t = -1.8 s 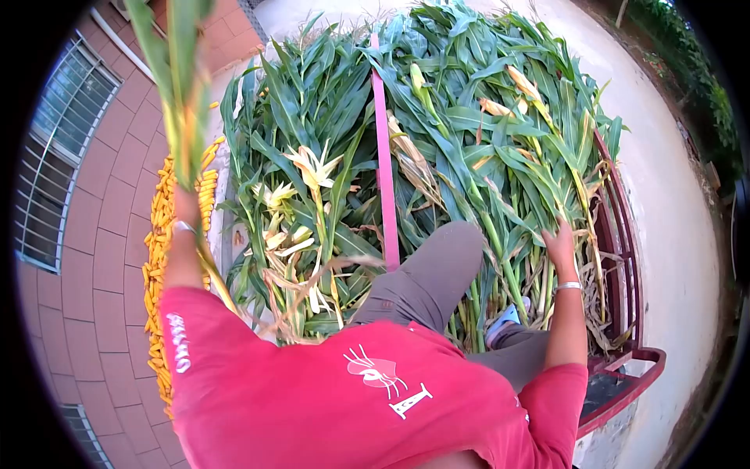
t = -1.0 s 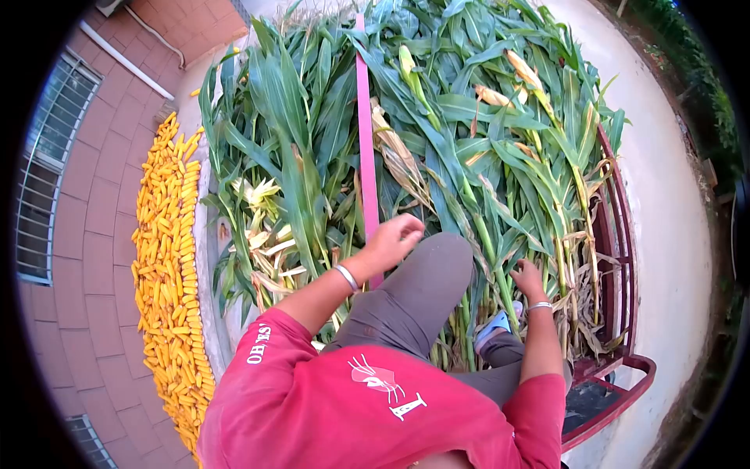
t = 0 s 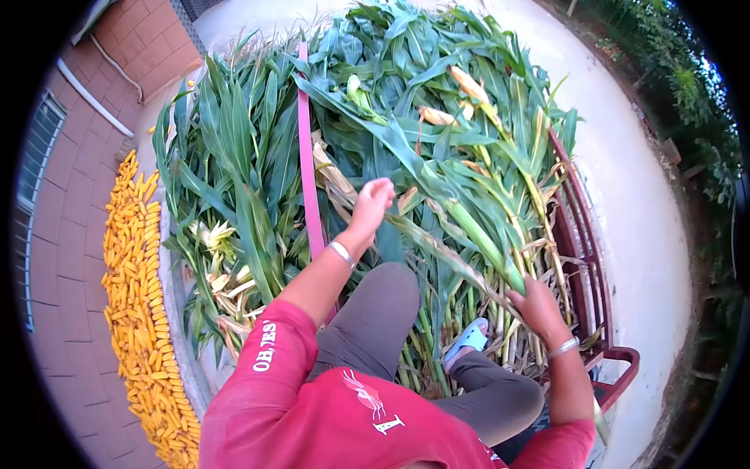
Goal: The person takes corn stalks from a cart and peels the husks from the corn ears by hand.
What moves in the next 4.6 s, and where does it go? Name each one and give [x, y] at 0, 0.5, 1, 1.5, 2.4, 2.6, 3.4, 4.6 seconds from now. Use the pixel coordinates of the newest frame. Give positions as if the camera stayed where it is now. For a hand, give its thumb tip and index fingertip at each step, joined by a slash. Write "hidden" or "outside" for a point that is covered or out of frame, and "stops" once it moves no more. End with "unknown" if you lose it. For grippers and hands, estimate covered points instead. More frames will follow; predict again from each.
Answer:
thick green corn stalk with broad leaves: [451, 209] [451, 267] [449, 348] [436, 342] [413, 325] stops
yellow corn ear with husk: [357, 94] [393, 164] [452, 312] [452, 273] [427, 282] [435, 284] [435, 297] [436, 282]
left hand: [391, 186]/[390, 183] [445, 228]/[447, 237] [468, 431]/[474, 429] [425, 444]/[426, 437] [417, 221]/[414, 241] [415, 264]/[402, 279] [416, 265]/[408, 258] [394, 248]/[405, 250]
right hand: [511, 295]/[524, 291] outside [489, 327]/[507, 304] [426, 295]/[446, 280] [408, 329]/[444, 299] [415, 328]/[448, 295] [429, 285]/[441, 270] [474, 243]/[461, 247]

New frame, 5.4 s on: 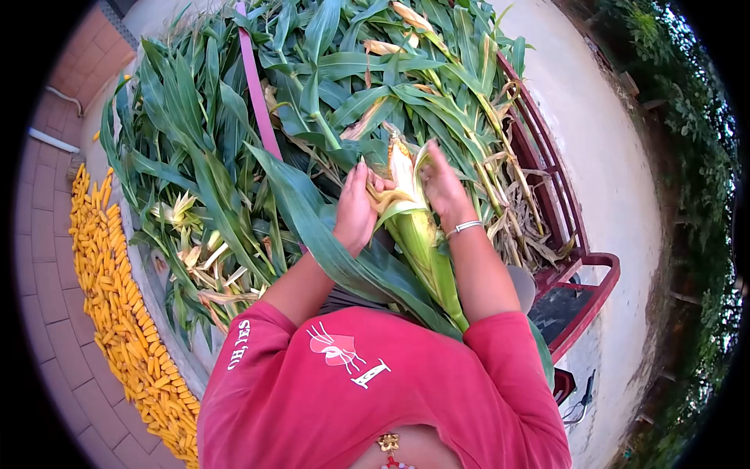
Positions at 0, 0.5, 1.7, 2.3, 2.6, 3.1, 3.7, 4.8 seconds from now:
thick green corn stalk with broad leaves: [393, 249] [404, 257] [432, 269] [432, 274] [428, 266] [422, 262] [418, 270] [385, 268]
yellow corn ear with husk: [408, 197] [415, 191] [410, 185] [410, 187] [412, 186] [402, 186] [391, 186] [385, 175]
left hand: [364, 164]/[372, 179] [389, 176]/[390, 197] [403, 161]/[395, 168] [407, 250]/[401, 263] [410, 244]/[409, 249] [397, 241]/[398, 250] [404, 140]/[396, 142] [400, 121]/[388, 118]
right hand: [433, 145]/[422, 152] [448, 164]/[444, 160] [479, 160]/[469, 171] [462, 149]/[458, 157] [401, 126]/[414, 129] [404, 128]/[390, 135] [441, 138]/[431, 144] [378, 251]/[371, 232]

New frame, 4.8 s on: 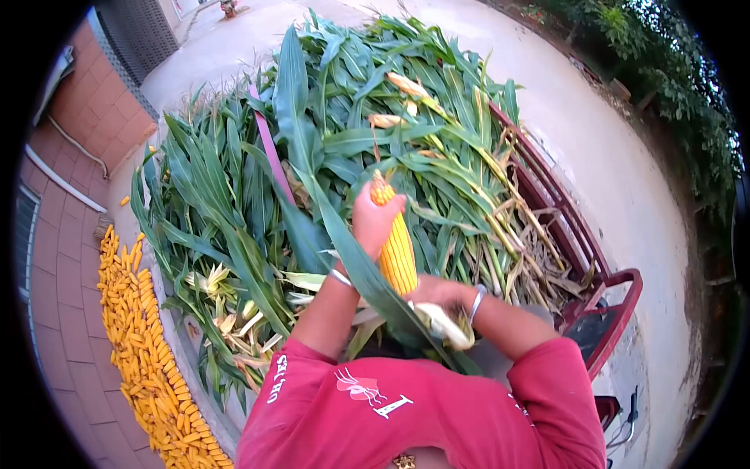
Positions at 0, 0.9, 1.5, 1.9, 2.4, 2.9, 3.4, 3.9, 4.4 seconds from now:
thick green corn stalk with broad leaves: [398, 314] [379, 310] [385, 319] [442, 312] stops
yellow corn ear with husk: [394, 240] [389, 248] [402, 249] [385, 183] [469, 258] [469, 273] [443, 289] [464, 268] [476, 266]
left hand: [399, 194]/[389, 193] [396, 212]/[395, 216] [423, 215]/[417, 222] [405, 158]/[391, 142] [490, 296]/[518, 260] [468, 306]/[484, 292] [460, 172]/[454, 175] [372, 163]/[371, 158] [464, 239]/[448, 162]
right hand: [395, 304]/[389, 289] [391, 307]/[402, 295] [394, 307]/[410, 291] [463, 245]/[465, 233] [493, 241]/[469, 227] [476, 255]/[464, 233] [429, 302]/[426, 262] [457, 270]/[452, 250] [482, 257]/[450, 247]

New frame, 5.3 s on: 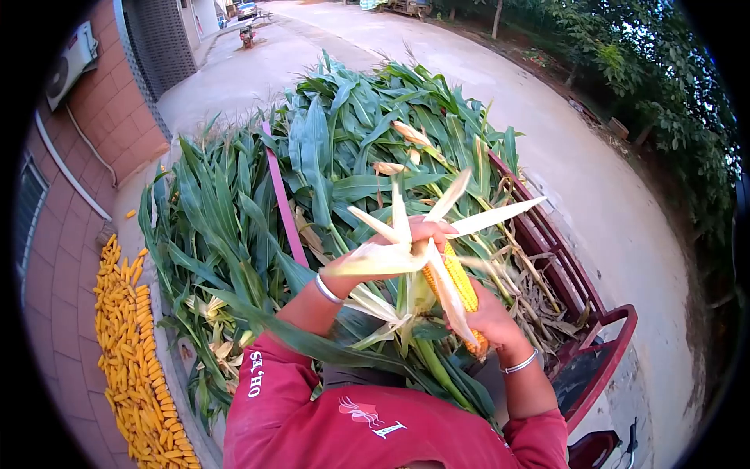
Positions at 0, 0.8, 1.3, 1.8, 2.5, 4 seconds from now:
yellow corn ear with husk: [455, 293] [418, 271] [427, 262] [433, 293] [440, 304] [424, 264]
left hand: [440, 255]/[439, 249] [363, 153]/[371, 179] [347, 152]/[361, 179] [400, 224]/[427, 218] [415, 287]/[431, 250] [388, 157]/[390, 181]
right hand: [450, 316]/[447, 282] [424, 290]/[396, 269] [431, 299]/[420, 262] [446, 320]/[436, 277] [464, 311]/[454, 282] [408, 294]/[422, 268]

